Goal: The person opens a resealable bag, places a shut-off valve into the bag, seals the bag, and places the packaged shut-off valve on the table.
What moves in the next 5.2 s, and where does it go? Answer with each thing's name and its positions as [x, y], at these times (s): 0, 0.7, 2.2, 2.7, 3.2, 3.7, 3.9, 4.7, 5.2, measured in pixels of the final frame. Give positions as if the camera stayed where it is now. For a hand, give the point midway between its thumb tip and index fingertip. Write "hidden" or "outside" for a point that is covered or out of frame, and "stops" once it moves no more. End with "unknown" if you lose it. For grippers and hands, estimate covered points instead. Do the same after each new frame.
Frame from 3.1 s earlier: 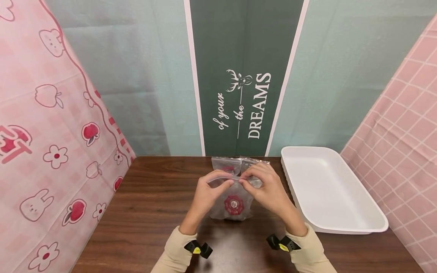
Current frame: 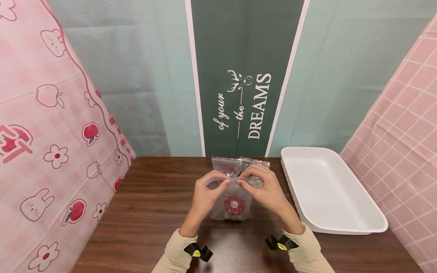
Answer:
clear resealable bag containing a red-handled valve: [232, 200] [232, 201] [232, 198] [231, 197] [230, 195] [231, 197] [232, 195] [230, 190] [227, 189]
left hand: [234, 182] [236, 184] [233, 181] [231, 179] [229, 177] [232, 193] [233, 200] stops
right hand: [244, 182] [240, 185] [257, 180] [253, 179] [238, 202] [237, 209] stops

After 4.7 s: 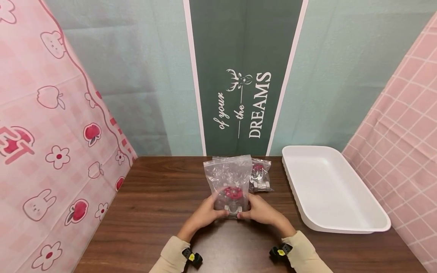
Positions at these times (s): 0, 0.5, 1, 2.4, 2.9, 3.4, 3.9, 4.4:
clear resealable bag containing a red-handled valve: [230, 189] [228, 188] [223, 186] [200, 178] [197, 178] stops
left hand: [233, 202] [233, 202] [227, 200] [202, 194] [196, 193] [194, 192] [195, 190] [194, 187]
right hand: [240, 209] [240, 207] [235, 204] [215, 198] [211, 196] [209, 195] [210, 194] [214, 191]

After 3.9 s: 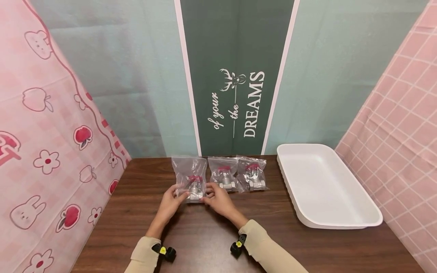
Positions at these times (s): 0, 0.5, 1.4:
right hand: [206, 195] [210, 191] [220, 202]

